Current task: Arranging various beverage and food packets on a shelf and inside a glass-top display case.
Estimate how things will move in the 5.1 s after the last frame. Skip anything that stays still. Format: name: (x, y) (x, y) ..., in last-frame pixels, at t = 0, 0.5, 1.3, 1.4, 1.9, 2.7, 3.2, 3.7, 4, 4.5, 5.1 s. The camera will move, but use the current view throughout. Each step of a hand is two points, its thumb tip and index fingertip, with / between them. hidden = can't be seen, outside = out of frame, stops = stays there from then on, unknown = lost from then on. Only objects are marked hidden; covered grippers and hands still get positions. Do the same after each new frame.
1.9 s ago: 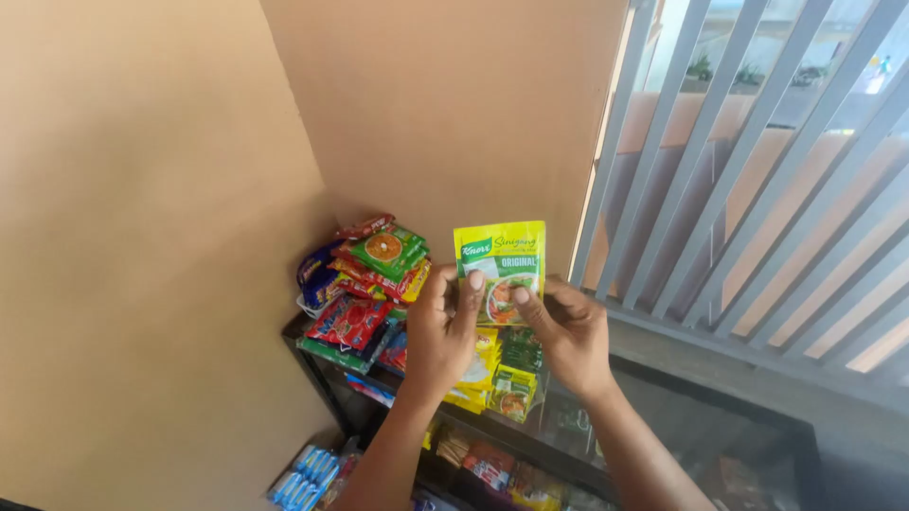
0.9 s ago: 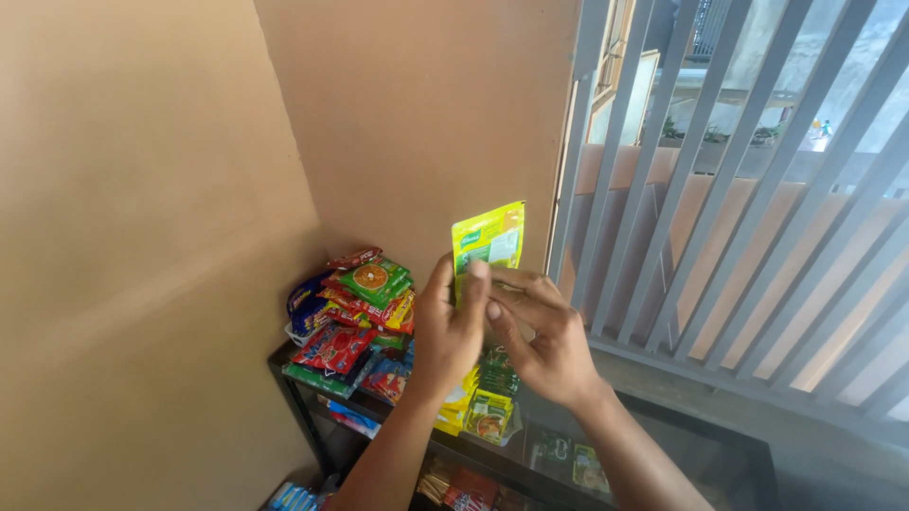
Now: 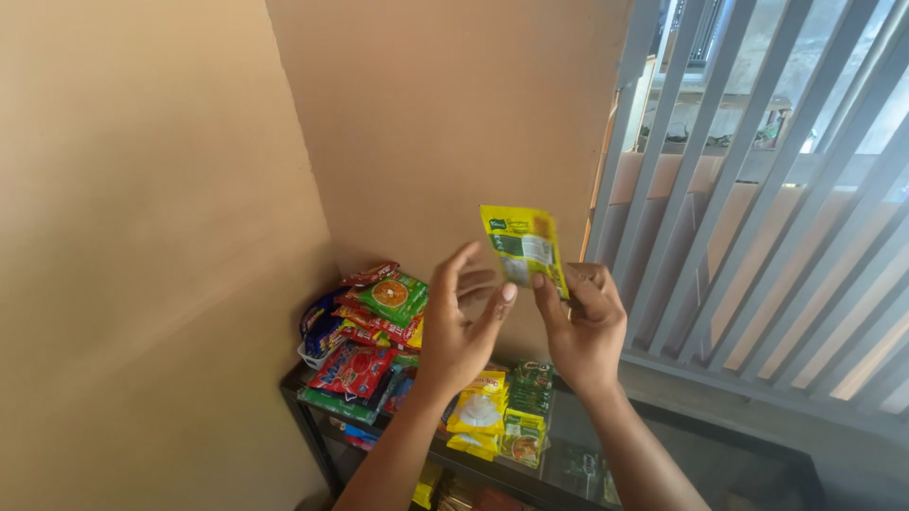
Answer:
yellow Knorr Sinigang packet: (524, 250) (488, 257) (521, 345) (533, 373) (529, 434) (517, 421) stops
yellow Knorr Sinigang packet: (612, 473) (612, 473) (612, 473) (612, 473) (612, 473) (612, 473) (612, 473) (598, 472) (603, 501) outside (550, 383)
left hand: (512, 292)/(488, 248) (454, 270)/(477, 265) (506, 355)/(501, 345) (518, 386)/(507, 368) (528, 462)/(518, 427) (559, 490)/(559, 476) (589, 505)/(586, 500) (598, 472)/(585, 458) (607, 480)/(592, 465) (553, 507)/outside (542, 376)/(531, 380)
right hand: (537, 284)/(541, 267) (507, 297)/(509, 273) (544, 359)/(544, 355) (551, 391)/(553, 390) (541, 448)/(543, 444) (569, 487)/(568, 493) outside (614, 481)/(619, 473) (613, 510)/outside outside (565, 403)/(561, 394)

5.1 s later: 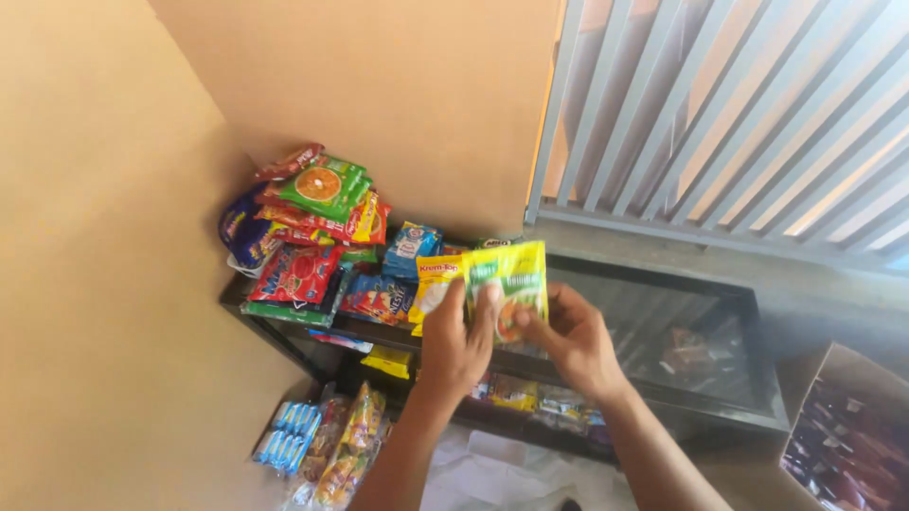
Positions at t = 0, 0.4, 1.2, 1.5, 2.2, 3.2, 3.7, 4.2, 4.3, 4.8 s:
yellow Knorr Sinigang packet: (506, 291) (514, 205) (537, 108) (555, 72) (521, 243) (484, 311) (484, 309) (479, 318) stops
left hand: (493, 294)/(482, 299) (485, 189)/(481, 195) (525, 137)/(533, 115) (589, 198)/(568, 104) (512, 261)/(521, 259) (496, 347)/(479, 317) (493, 344)/(482, 315) (514, 369)/(510, 363) (527, 386)/(524, 383) (562, 356)/(559, 353)
right hand: (523, 318)/(518, 308) (545, 255)/(536, 223) (583, 181)/(599, 133) (558, 203)/(586, 148) (563, 271)/(552, 268) (496, 320)/(504, 310) (493, 318)/(496, 302) (525, 368)/(524, 364) (541, 397)/(540, 393) (588, 356)/(592, 352)

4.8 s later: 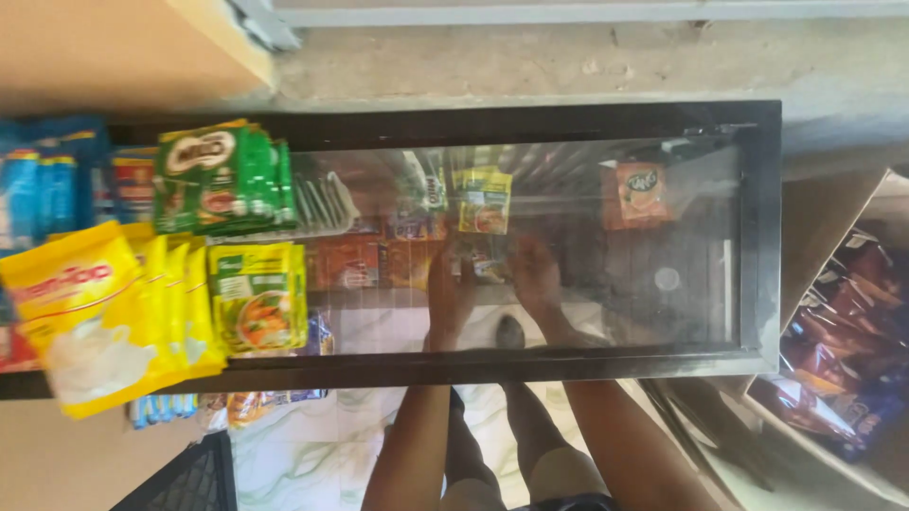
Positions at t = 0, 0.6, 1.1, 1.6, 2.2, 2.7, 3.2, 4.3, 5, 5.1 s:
yellow Knorr Sinigang packet: (484, 202) (486, 259) (434, 385) (204, 493) hidden hidden hidden hidden hidden outside
left hand: (471, 260)/(468, 247) (472, 284)/(469, 282) (401, 399)/(407, 409) outside unknown
right hand: (510, 248)/(518, 234) (500, 288)/(500, 275) (440, 430)/(445, 420) outside unknown

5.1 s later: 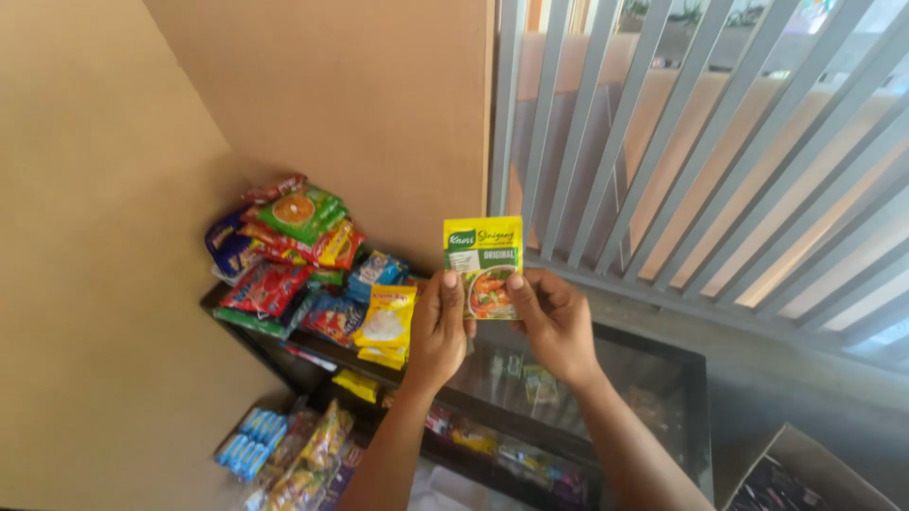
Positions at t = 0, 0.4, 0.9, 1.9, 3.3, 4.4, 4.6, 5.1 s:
yellow Knorr Sinigang packet: (483, 267) (471, 325) (448, 330) (445, 324) (440, 337) stops
yellow Knorr Sinigang packet: (540, 385) (540, 385) (540, 385) (540, 385) (543, 375) (441, 425) (443, 327) (425, 205)
left hand: (452, 276)/(478, 288) (450, 334)/(439, 322) (443, 353)/(423, 320) (444, 356)/(435, 322) (536, 373)/(534, 370) (430, 398)/(435, 399) (418, 295)/(428, 296) (355, 172)/(384, 167)
right hand: (511, 282)/(502, 283) (484, 336)/(483, 337) (460, 342)/(470, 332) (449, 337)/(459, 322) (558, 386)/(565, 376) (455, 415)/(452, 416) (453, 328)/(450, 325) (429, 248)/(432, 225)

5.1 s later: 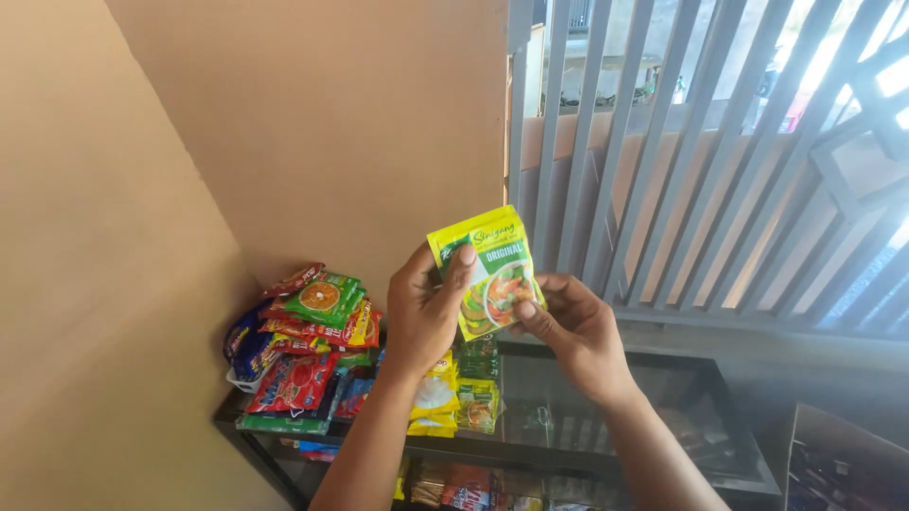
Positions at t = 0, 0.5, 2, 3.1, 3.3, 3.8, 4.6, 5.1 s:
yellow Knorr Sinigang packet: (487, 271) (497, 234) (496, 337) (485, 381) (484, 389) stops
green Milo sachet: (533, 419) (533, 419) (533, 419) (533, 419) (533, 419) (533, 419) (562, 434) outside
left hand: (470, 254)/(481, 246) (503, 258)/(491, 223) (484, 341)/(466, 320) (496, 408)/(490, 380) (513, 423)/(509, 403) (545, 426)/(538, 415) (555, 411)/(556, 415) (531, 474)/(529, 478)
right hand: (527, 306)/(519, 286) (501, 316)/(514, 271) (507, 339)/(515, 332) (498, 372)/(494, 363) (525, 404)/(523, 401) (576, 447)/(574, 447) (557, 419)/(563, 411) (554, 494)/(552, 492)

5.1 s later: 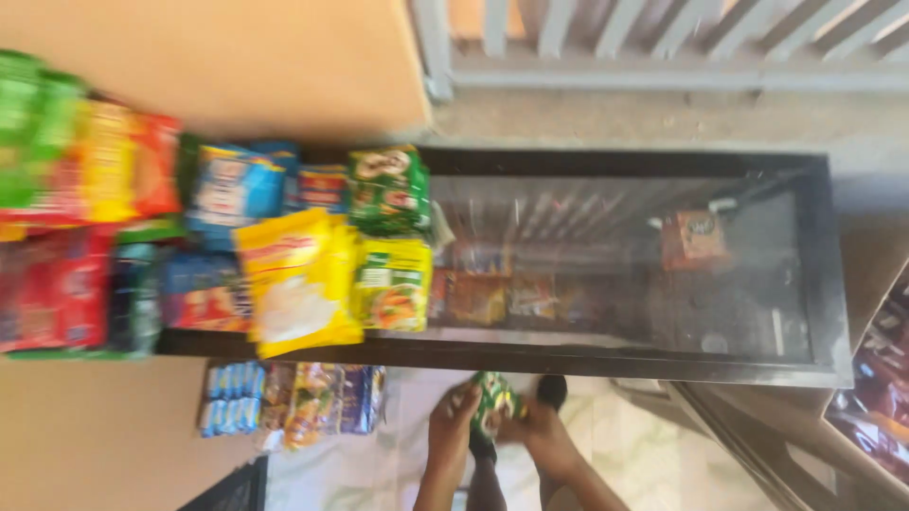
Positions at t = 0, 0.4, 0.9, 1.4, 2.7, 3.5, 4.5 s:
green Milo sachet: (496, 402) (431, 414) hidden hidden hidden (389, 177) (389, 188)
left hand: (475, 390)/(474, 384) (347, 487)/(377, 433) unknown
right hand: (503, 417)/(502, 404) (438, 485)/(426, 458) unknown

